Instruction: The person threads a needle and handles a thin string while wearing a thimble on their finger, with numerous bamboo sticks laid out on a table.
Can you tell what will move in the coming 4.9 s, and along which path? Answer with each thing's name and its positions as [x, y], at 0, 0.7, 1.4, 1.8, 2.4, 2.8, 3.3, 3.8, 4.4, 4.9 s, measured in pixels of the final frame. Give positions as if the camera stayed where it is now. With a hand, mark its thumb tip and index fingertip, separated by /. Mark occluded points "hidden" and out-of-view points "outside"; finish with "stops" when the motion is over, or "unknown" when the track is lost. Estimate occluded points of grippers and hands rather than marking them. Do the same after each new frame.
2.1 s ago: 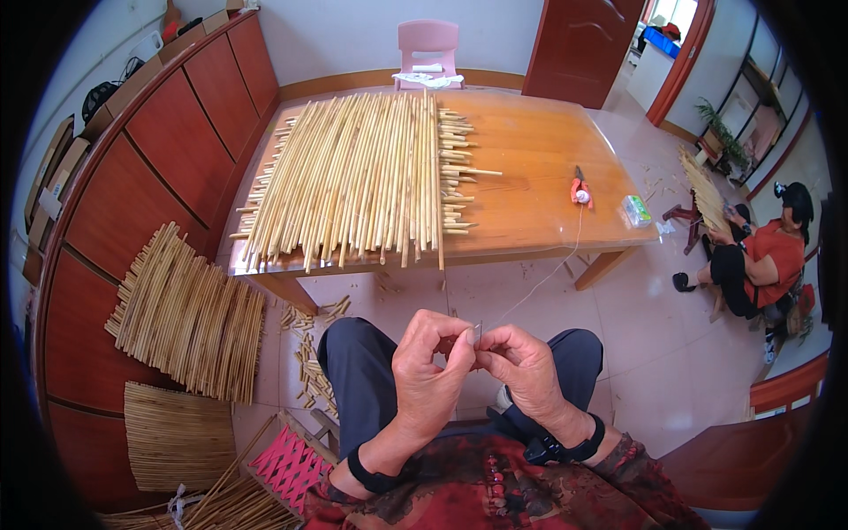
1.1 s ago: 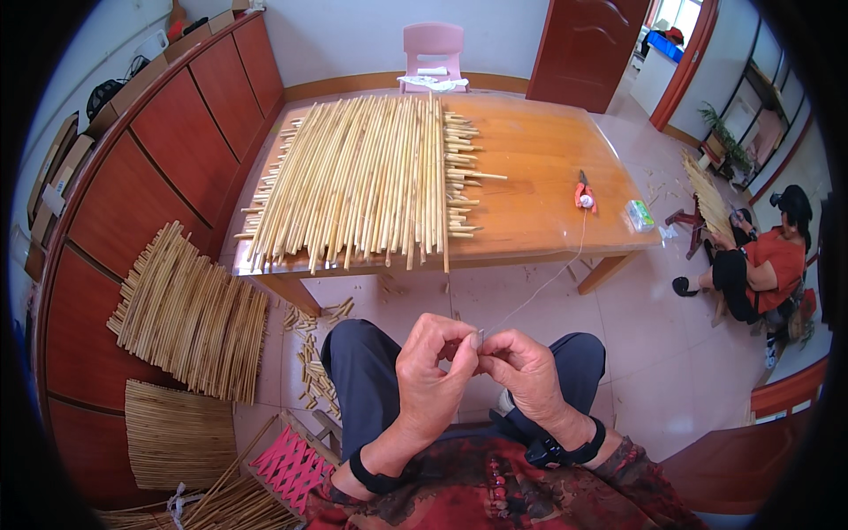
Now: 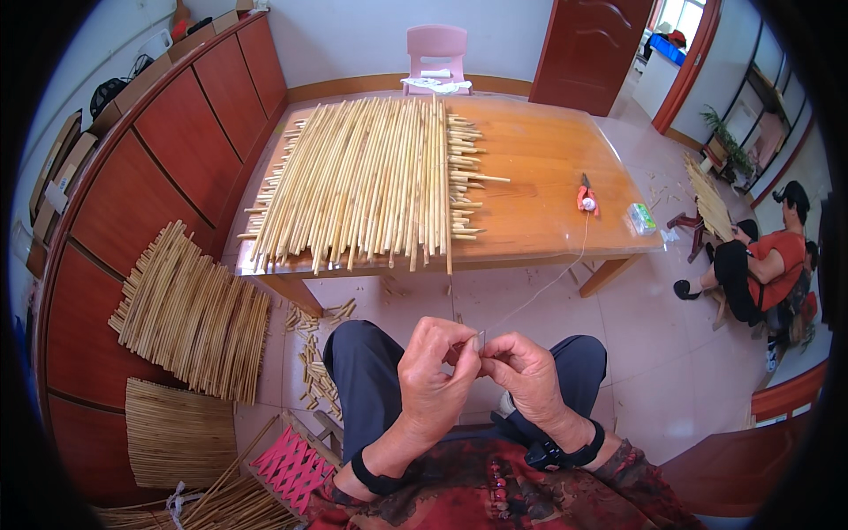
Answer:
metal sewing needle: [484, 343] [482, 343] [482, 344] [482, 362] [486, 371] [488, 371] [490, 371] [492, 351] hidden hidden
thin white string: [545, 289] [546, 289] [547, 291] [554, 289] [555, 293] [555, 294] [555, 295] [554, 295] [590, 331] [608, 333]
left hand: [468, 344]/[470, 339] [474, 341]/[472, 338] [477, 341]/[476, 337] [479, 342]/[483, 343] [483, 348]/[489, 351] [487, 351]/[490, 354] [485, 349]/[491, 354] [485, 340]/[489, 343] outside outside
right hand: [485, 363]/[482, 354] [485, 366]/[481, 354] [483, 363]/[479, 356] [498, 349]/[500, 335] [502, 351]/[503, 340] [504, 350]/[510, 344] [505, 352]/[505, 339] [489, 368]/[488, 362] [571, 348]/[572, 347] [611, 427]/[620, 428]

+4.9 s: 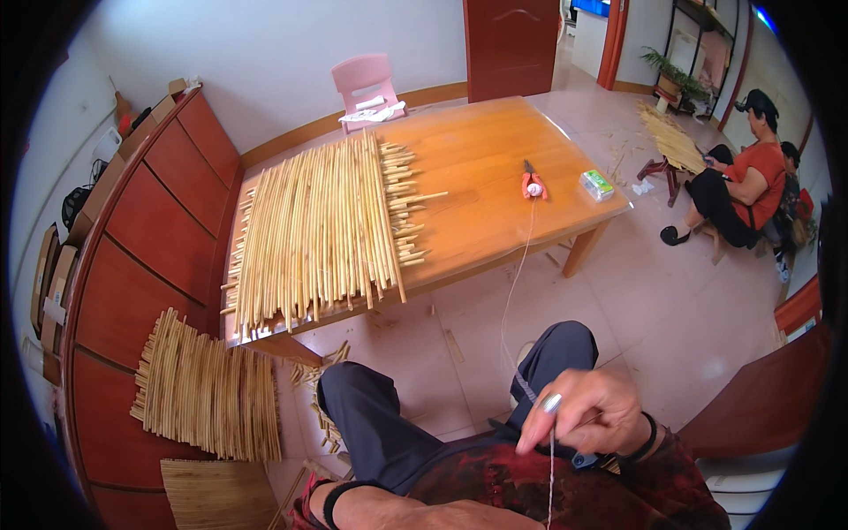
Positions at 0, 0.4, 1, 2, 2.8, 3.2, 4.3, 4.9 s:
thin white string: [505, 344] [607, 316] [502, 364] [515, 286] [502, 289] [507, 287] [507, 275] [504, 269]
left hand: outside outside outside [445, 360]/[448, 355] [464, 366]/[469, 362] [472, 365]/[478, 359] [466, 356]/[471, 343] [462, 349]/[466, 342]
right hand: [558, 429]/[567, 430] [634, 460]/[634, 464] [611, 366]/[618, 363] [509, 340]/[507, 336] [477, 369]/[460, 341] [482, 361]/[480, 355] [467, 351]/[470, 344] [508, 301]/[496, 316]

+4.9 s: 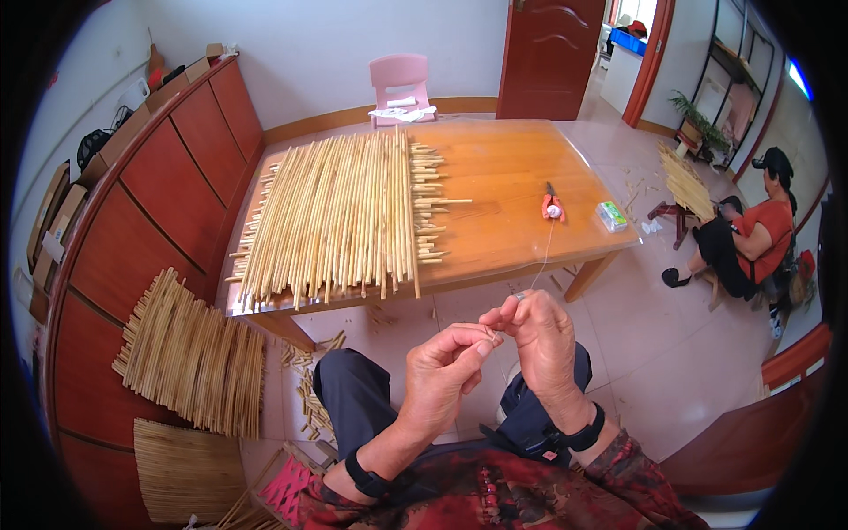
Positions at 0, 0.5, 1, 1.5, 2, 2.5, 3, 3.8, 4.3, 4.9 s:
metal sewing needle: hidden hidden hidden hidden [492, 372] [498, 369] [489, 348] [486, 339] [478, 343] [466, 342]
thin white string: [537, 277] [534, 282] [532, 287] [525, 292] [521, 291] [524, 291] [522, 288] [524, 288] [520, 289] [516, 287]
left hand: [485, 346]/[491, 340] [487, 349]/[493, 343] [489, 351]/[494, 346] [484, 361]/[490, 355] [483, 365]/[489, 358] [489, 361]/[494, 352] [477, 353]/[480, 346] [464, 348]/[464, 344] [459, 346]/[459, 341] [451, 344]/[452, 340]
right hand: [536, 307]/[521, 320] [498, 346]/[498, 339] [515, 335]/[511, 334] [531, 339]/[511, 331] [496, 368]/[502, 352] [501, 352]/[506, 346] [495, 354]/[489, 345] [490, 356]/[488, 350] [481, 359]/[479, 351] [472, 359]/[473, 347]

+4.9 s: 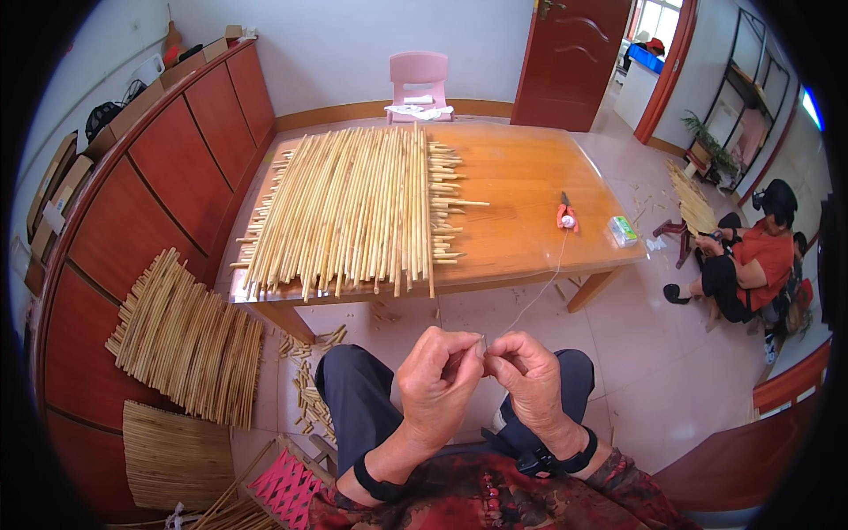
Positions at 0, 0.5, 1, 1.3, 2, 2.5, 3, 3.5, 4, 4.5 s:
metal sewing needle: [485, 346] [484, 346] [484, 346] [483, 345] hidden hidden [561, 366] [569, 359] stops
thin white string: [539, 294] [540, 294] [539, 293] [538, 292] [552, 343] [572, 335] [587, 334] [594, 338] [579, 331] [583, 341]
left hand: [471, 346]/[474, 343] [475, 346]/[475, 344] [472, 346]/[471, 342] [470, 348]/[472, 342] outside outside outside outside [560, 524]/[555, 506] outside
right hand: [490, 362]/[491, 350] [489, 363]/[490, 353] [489, 364]/[489, 354] [489, 361]/[489, 352] [529, 395]/[530, 387] [556, 374]/[557, 375] [561, 377]/[563, 370] [573, 371]/[576, 362] [561, 368]/[560, 356] [580, 368]/[576, 355]

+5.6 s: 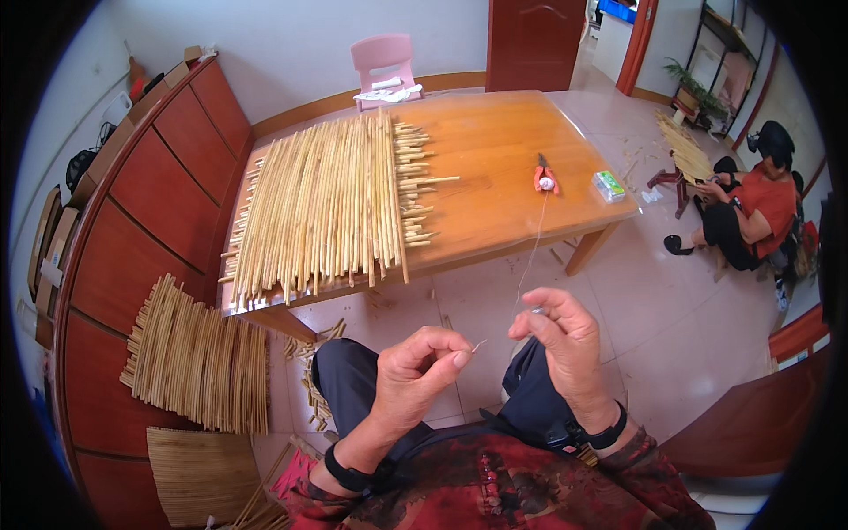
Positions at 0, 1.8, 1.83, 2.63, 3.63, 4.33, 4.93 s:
thin white string: [521, 282] [548, 281] [546, 279] [509, 273] [502, 278] stops
left hand: [463, 353]/[467, 348] [427, 333]/[426, 335] [424, 334]/[424, 336] [455, 352]/[460, 345] [460, 347]/[463, 341] [449, 347]/[450, 343] [445, 342]/[443, 336]
right hand: [526, 320]/[523, 297] [459, 337]/[449, 305] [454, 339]/[444, 304] [463, 353]/[452, 342] [484, 340]/[477, 339] [474, 337]/[471, 335] [472, 345]/[467, 339]

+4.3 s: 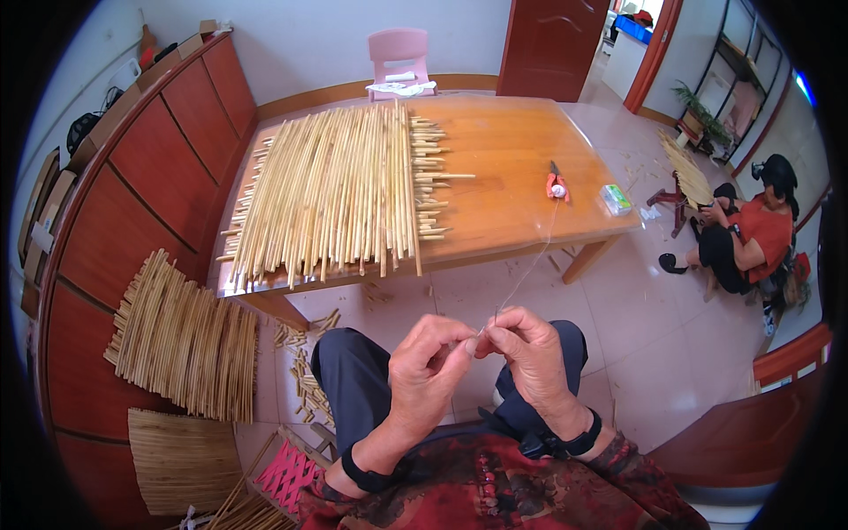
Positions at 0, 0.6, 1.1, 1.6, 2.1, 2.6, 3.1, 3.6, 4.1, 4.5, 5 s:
metal sewing needle: [496, 318] [488, 322] [479, 330] [472, 331] stops
left hand: [469, 343]/[471, 338] [466, 337]/[464, 331] [463, 336]/[459, 329] [458, 334]/[456, 327] stops
right hand: [492, 334]/[489, 332] [490, 341]/[485, 335] [482, 349]/[479, 342] [477, 349]/[471, 341] stops

